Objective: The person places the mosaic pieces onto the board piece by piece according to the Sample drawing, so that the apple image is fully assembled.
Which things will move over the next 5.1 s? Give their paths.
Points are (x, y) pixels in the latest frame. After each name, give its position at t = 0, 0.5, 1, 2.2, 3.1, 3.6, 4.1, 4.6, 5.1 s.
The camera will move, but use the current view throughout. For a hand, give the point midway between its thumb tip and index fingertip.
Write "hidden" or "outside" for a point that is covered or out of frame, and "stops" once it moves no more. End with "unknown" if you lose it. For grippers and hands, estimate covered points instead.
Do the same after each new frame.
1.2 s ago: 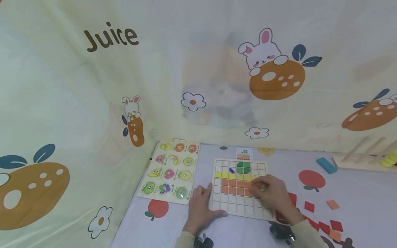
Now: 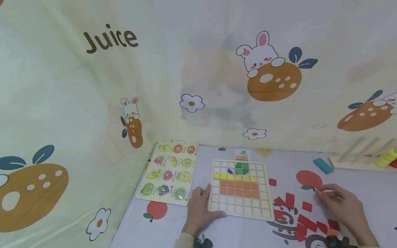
orange square tile: (318, 192) (283, 177) (239, 177) (216, 183) stops
orange square tile: (332, 233) (332, 233) (332, 233) (332, 233) (332, 233) (332, 235) (330, 232) (328, 230) (328, 225)
red square tile: (333, 225) (333, 225) (333, 225) (333, 225) (333, 225) (330, 223) (327, 221) (324, 219) (322, 212)
right hand: (321, 188) (286, 174) (243, 176) (222, 180) (240, 180) (324, 214) unknown

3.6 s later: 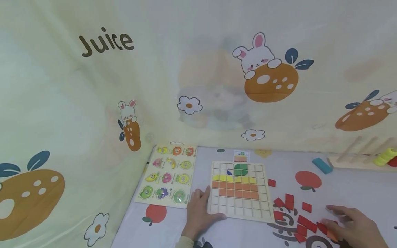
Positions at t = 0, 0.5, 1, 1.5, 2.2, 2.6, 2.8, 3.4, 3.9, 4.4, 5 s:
orange square tile: (332, 236) (330, 233) (328, 230) (328, 226) (303, 212) (302, 209) (303, 200) (298, 190) (271, 187) (240, 184) (215, 194)
red square tile: (330, 223) (327, 221) (324, 220) (321, 213) stops

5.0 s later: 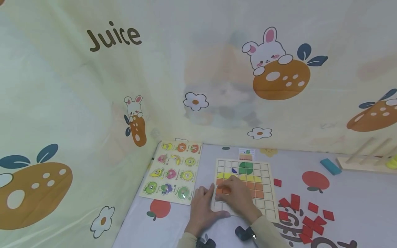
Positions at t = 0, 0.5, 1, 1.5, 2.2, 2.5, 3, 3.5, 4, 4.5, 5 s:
red square tile: (277, 183) (277, 183) (277, 183) (277, 183) (277, 183) (277, 183) (277, 183) (278, 182) (280, 181) (255, 182) (224, 191)
right hand: (222, 189) (222, 187) (222, 184) (222, 185) (222, 188) (243, 181) (285, 185) (282, 182) (281, 177) (260, 180) (230, 190)

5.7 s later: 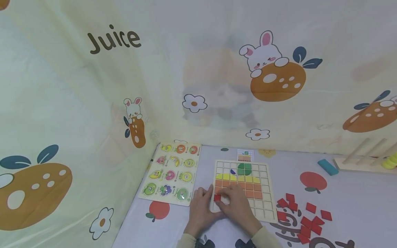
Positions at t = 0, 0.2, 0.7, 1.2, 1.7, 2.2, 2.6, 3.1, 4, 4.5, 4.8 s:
red square tile: (282, 203) (282, 203) (282, 203) (283, 203) (283, 196) (256, 187) (234, 191) (225, 198) stops
right hand: (222, 195) (222, 195) (245, 189) (281, 198) (281, 194) (258, 184) (238, 188) (230, 195) (256, 190) (291, 195) (292, 193)

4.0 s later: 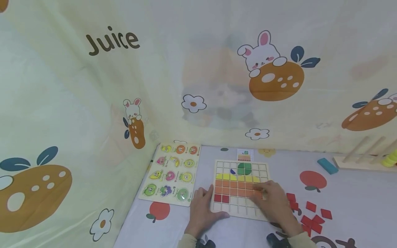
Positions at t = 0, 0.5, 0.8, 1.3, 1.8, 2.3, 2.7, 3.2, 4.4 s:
red square tile: (291, 197) (292, 196) (292, 195) (267, 187) (238, 198) (234, 200) stops
red square tile: (282, 215) (282, 215) (282, 215) (282, 215) (282, 215) (282, 215) (282, 215) hidden (276, 199)
right hand: (256, 189) (291, 194) (292, 192) (269, 183) (242, 196) (238, 197) (238, 197) (257, 194) (276, 195)

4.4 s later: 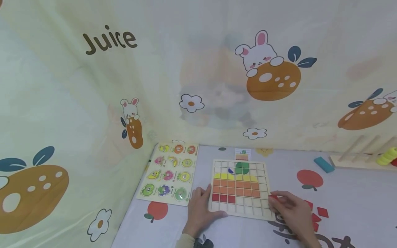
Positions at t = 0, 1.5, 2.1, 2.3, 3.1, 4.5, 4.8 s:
red square tile: (274, 198) (240, 200) stops
red square tile: (292, 205) (292, 205) (291, 203) (291, 203) (268, 195) (248, 201) (248, 201)
right hand: (273, 194) (245, 197) (290, 198) (293, 202) (272, 190) (265, 196) unknown

